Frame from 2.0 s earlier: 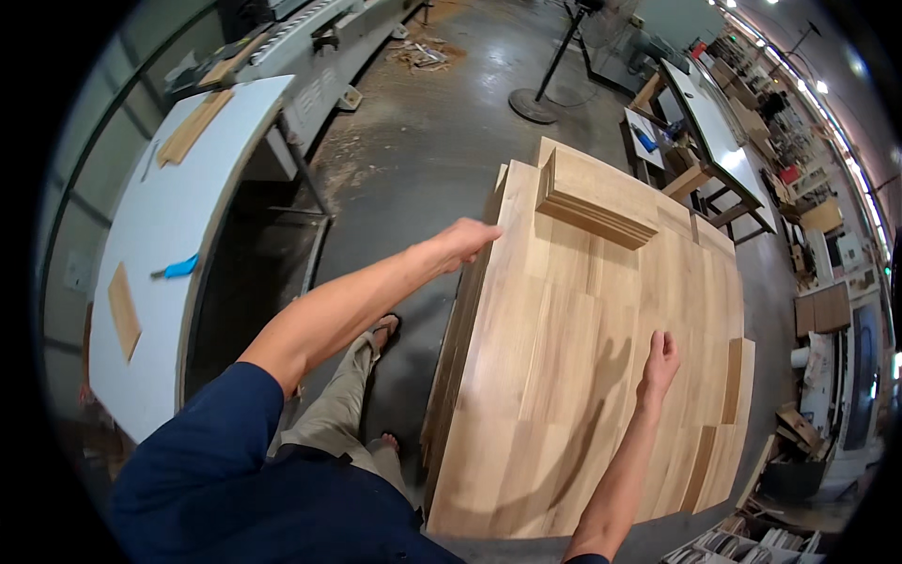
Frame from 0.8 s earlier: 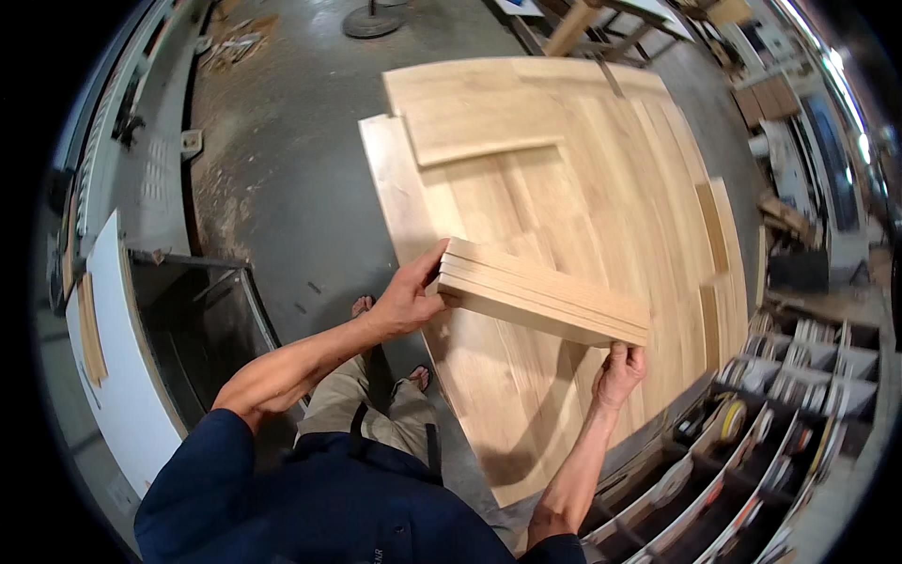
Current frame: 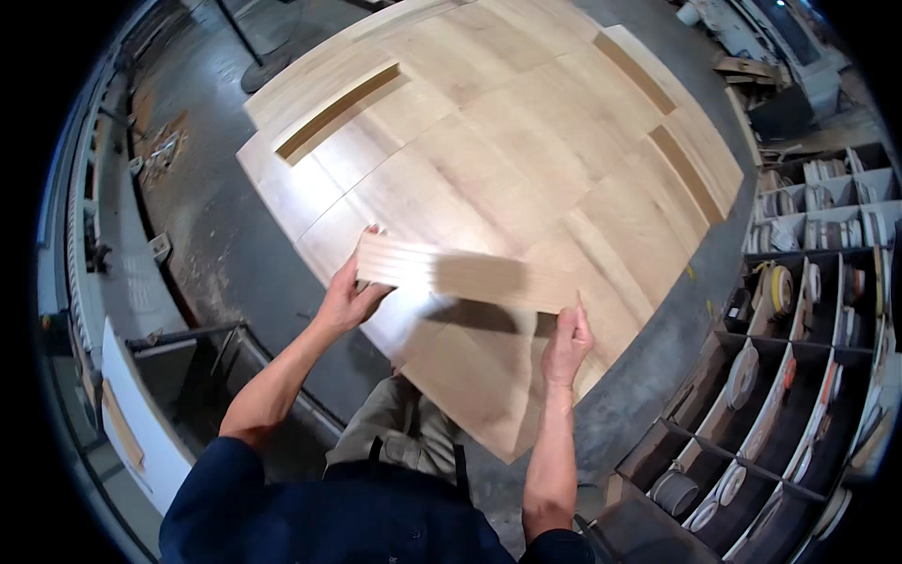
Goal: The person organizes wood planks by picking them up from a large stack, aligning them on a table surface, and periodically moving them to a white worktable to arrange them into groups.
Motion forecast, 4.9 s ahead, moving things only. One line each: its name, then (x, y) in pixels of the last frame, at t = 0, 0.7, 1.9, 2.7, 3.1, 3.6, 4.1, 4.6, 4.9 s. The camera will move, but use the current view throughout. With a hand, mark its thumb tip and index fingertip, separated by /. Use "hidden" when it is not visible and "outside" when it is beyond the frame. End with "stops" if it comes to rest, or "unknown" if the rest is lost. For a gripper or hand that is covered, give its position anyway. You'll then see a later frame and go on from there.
thick stack of wood planks: (468, 275) (604, 291) (664, 198) (668, 193) (669, 194) (666, 189) (668, 197) (674, 196) (675, 192)
left hand: (390, 286)/(374, 235) (515, 288)/(516, 253) (630, 153)/(622, 152) (637, 158)/(602, 148) (666, 221)/(645, 215) (665, 222)/(645, 216) (697, 252)/(673, 260) (687, 226)/(674, 226) (689, 226)/(673, 225)
right hand: (568, 311)/(578, 291) (639, 327)/(637, 320) (693, 237)/(682, 242) (732, 226)/(730, 229) (705, 136)/(696, 143) (703, 138)/(693, 144) (684, 113)/(669, 93) (619, 137)/(628, 133) (615, 133)/(609, 134)

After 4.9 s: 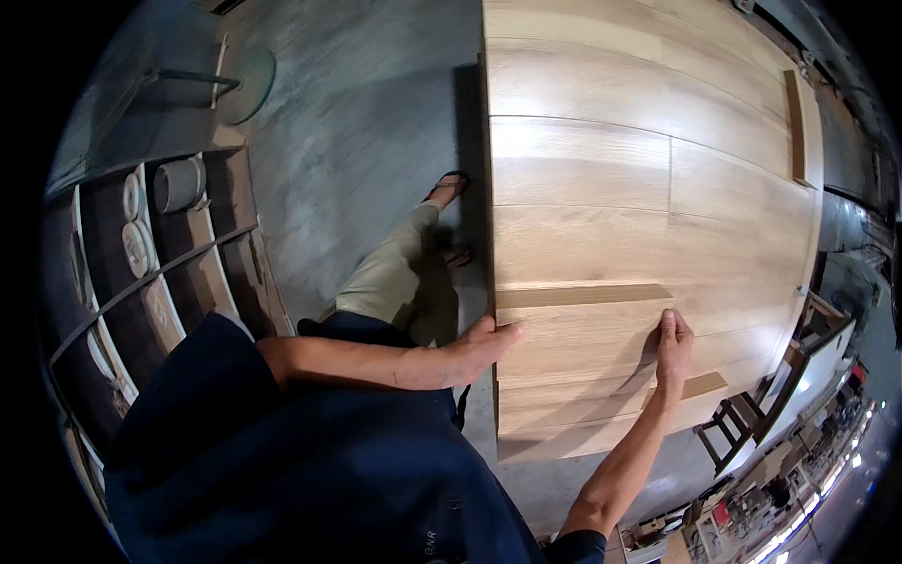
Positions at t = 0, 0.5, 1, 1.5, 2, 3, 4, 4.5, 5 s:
thin stack of wood planks: (803, 127) (803, 127) (803, 127) (803, 127) (803, 127) (801, 141) (735, 42) (636, 78) (579, 242)
left hand: (523, 329)/(525, 317) (503, 315)/(494, 300) (424, 101)/(427, 114) outside outside (790, 96)/(779, 89) (725, 35)/(727, 49) (683, 103)/(679, 119) (650, 251)/(652, 248)
right hand: (666, 311)/(657, 311) (674, 320)/(679, 311) (627, 257)/(648, 262) (598, 14)/(614, 27) outside (784, 231)/(775, 248) (667, 96)/(652, 82) (472, 119)/(466, 132) (478, 264)/(478, 264)

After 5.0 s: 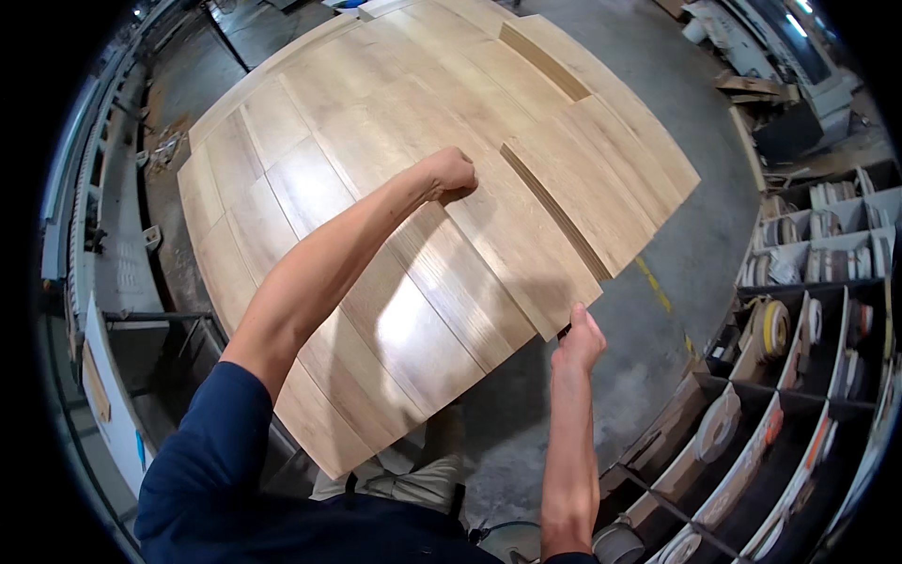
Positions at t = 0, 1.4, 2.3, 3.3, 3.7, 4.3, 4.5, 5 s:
thin stack of wood planks: (521, 254) (529, 237) (533, 235) hidden hidden hidden hidden hidden
left hand: (473, 185)/(471, 186) (496, 167)/(501, 152) (461, 202)/(452, 206) (191, 436)/(195, 426) (146, 451)/(149, 444) (105, 391)/(103, 408) (118, 399)/(116, 419) (116, 414)/(116, 416)
right hand: (579, 306)/(575, 302) (599, 282)/(598, 279) (605, 281)/(593, 275) (368, 362)/(372, 336) (162, 330)/(164, 312) (114, 289)/(118, 284) (101, 327)/(102, 321) (101, 347)/(102, 340)

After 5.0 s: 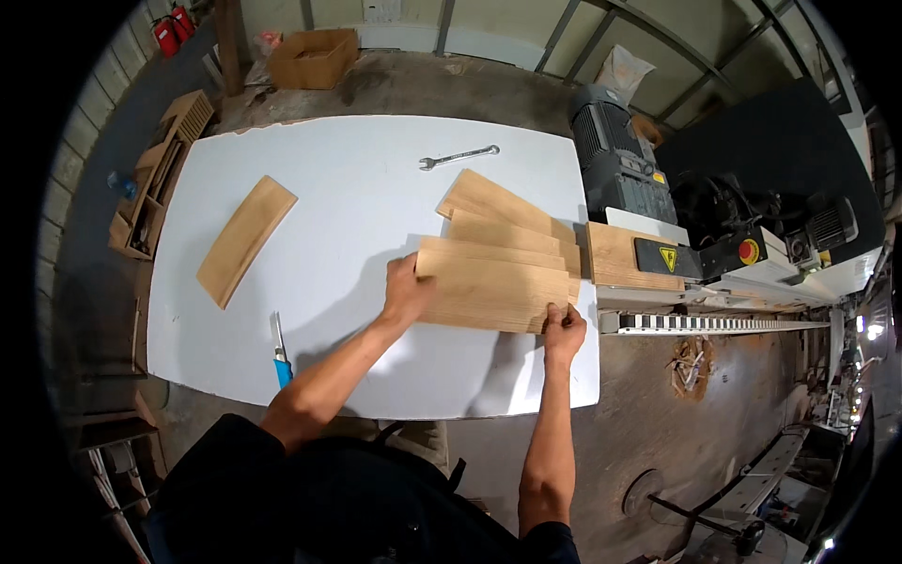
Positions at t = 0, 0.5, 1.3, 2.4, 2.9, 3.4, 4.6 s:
small bundle of wood planks: (490, 289) (507, 278) (425, 355) (473, 372) (473, 372) (473, 372) (438, 372)
light wood plank: (627, 258) (627, 258) (627, 258) (510, 254) (462, 348) (440, 355) hidden
light wood plank: hidden hidden hidden (629, 265) (629, 265) (609, 274) (441, 351)
left hand: (427, 275)/(430, 266) (454, 259)/(450, 247) (374, 348)/(348, 321) (460, 254)/(445, 248) (379, 370)/(366, 350) (521, 319)/(508, 296) (396, 371)/(366, 350)
right hand: (549, 306)/(560, 304) (554, 301)/(561, 293) (519, 327)/(517, 315) (580, 283)/(569, 288) (539, 364)/(536, 372) (592, 292)/(585, 291) (517, 343)/(522, 326)

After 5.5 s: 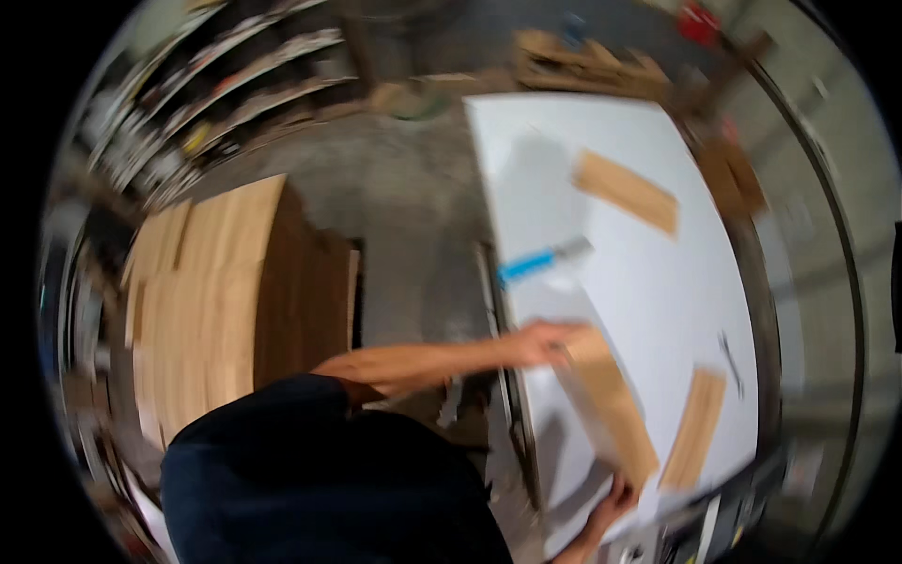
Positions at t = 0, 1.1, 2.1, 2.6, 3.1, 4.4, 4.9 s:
small bundle of wood planks: (609, 402) (250, 216) (206, 196) (180, 188) (145, 205) (147, 317) (146, 315)
left hand: (567, 366)/(586, 329) (255, 263)/(253, 259) (210, 246)/(212, 251) (172, 229)/(176, 259) (161, 201)/(164, 219) (157, 324)/(162, 329) (156, 319)/(160, 321)
right hand: (619, 472)/(624, 464) (322, 166)/(321, 165) (231, 173)/(229, 180) (208, 166)/(210, 181) (165, 186)/(167, 200) (143, 304)/(148, 308) (142, 304)/(148, 308)

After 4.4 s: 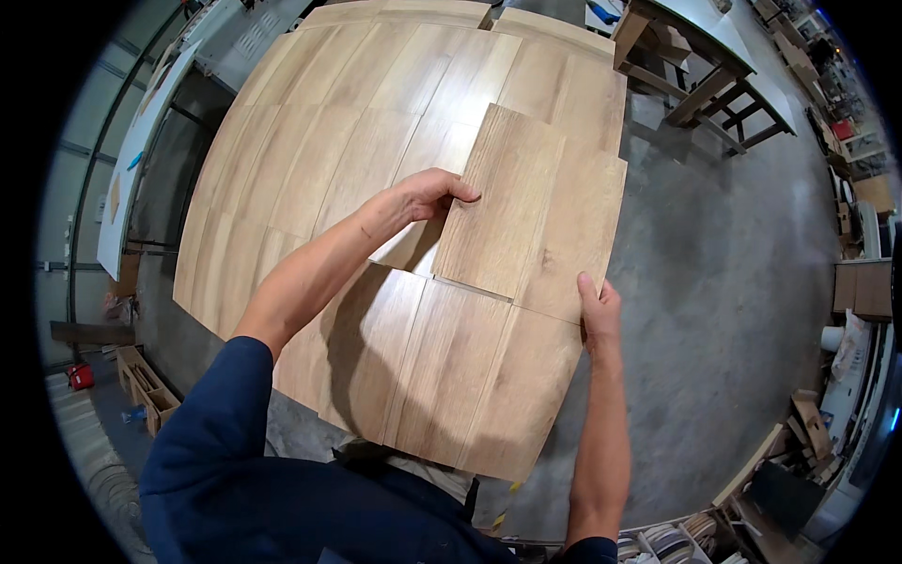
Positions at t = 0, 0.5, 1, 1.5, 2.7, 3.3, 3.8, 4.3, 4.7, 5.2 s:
small bundle of wood planks: (500, 204) (498, 207) (500, 209) (506, 207) (432, 180) hidden hidden hidden hidden hidden
short wood planks: (114, 197) (114, 197) (114, 197) (114, 197) (114, 197) (114, 197) (114, 197) (114, 197) (119, 194) (133, 126)
left hand: (478, 194)/(481, 193) (478, 203)/(470, 200) (477, 210)/(465, 209) (493, 206)/(479, 209) (366, 396)/(373, 382) (263, 406)/(271, 406) (191, 362)/(198, 362) (127, 215)/(123, 225) (133, 192)/(123, 208) (145, 136)/(137, 131)
right hand: (583, 276)/(578, 272) (585, 277)/(579, 271) (587, 277)/(580, 271) (590, 276)/(583, 271) (400, 241)/(423, 247) (285, 236)/(293, 219) (168, 279)/(173, 265) (162, 222)/(170, 216) (170, 166)/(178, 161) (172, 86)/(179, 81)

